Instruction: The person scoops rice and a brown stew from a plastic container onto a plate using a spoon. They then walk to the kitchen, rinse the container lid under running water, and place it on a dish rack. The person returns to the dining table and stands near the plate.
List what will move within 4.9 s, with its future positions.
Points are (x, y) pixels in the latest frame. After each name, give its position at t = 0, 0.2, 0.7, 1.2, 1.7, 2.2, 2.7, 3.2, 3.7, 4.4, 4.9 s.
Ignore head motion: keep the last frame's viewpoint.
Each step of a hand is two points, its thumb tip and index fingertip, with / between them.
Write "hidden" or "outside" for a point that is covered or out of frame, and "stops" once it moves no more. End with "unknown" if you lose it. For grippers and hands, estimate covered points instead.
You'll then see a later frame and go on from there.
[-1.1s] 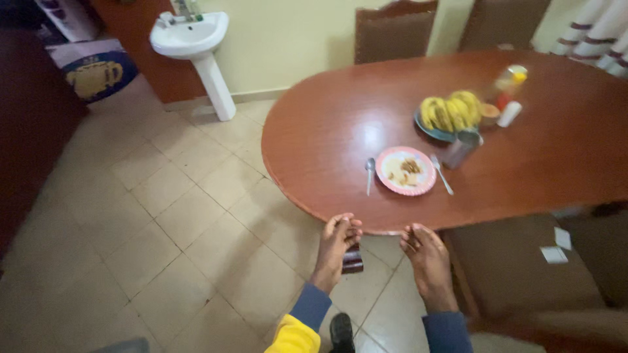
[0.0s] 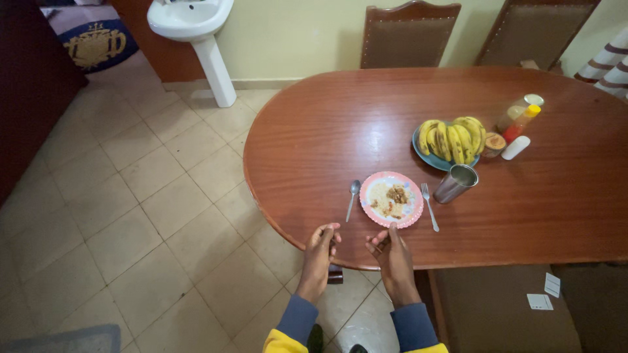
left hand: (330, 227)/(339, 227) (331, 227)/(340, 227) (343, 225)/(351, 226) (358, 224)/(367, 225) (367, 223)/(375, 224) (373, 220)/(379, 223) (379, 223)/(385, 227) (387, 226)/(391, 227) (400, 230)/(407, 231) (404, 232)/(410, 232) (391, 230)/(397, 229)
right hand: (396, 226)/(383, 238) (396, 226)/(382, 238) (409, 230)/(394, 240) (428, 234)/(411, 241) (440, 238)/(423, 240) (450, 243)/(434, 244) (458, 248)/(442, 248) (471, 256)/(454, 256) (485, 266)/(468, 263) (494, 268)/(475, 264) (475, 257)/(458, 256)

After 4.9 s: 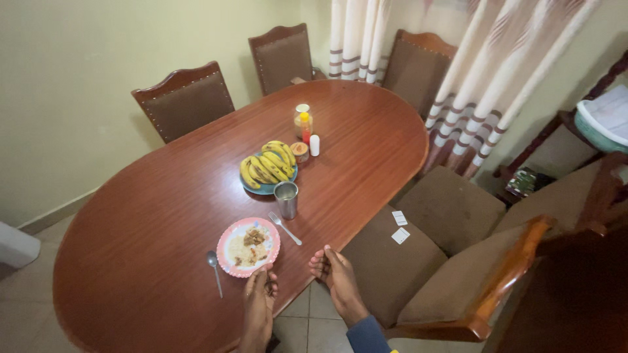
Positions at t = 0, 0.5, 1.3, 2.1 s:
left hand: (264, 273)/(270, 267) (249, 279)/(255, 276) (232, 289)/(241, 280) (222, 294)/(226, 284)
right hand: (330, 248)/(319, 256) (315, 248)/(305, 256) (298, 250)/(289, 259) (287, 256)/(279, 265)

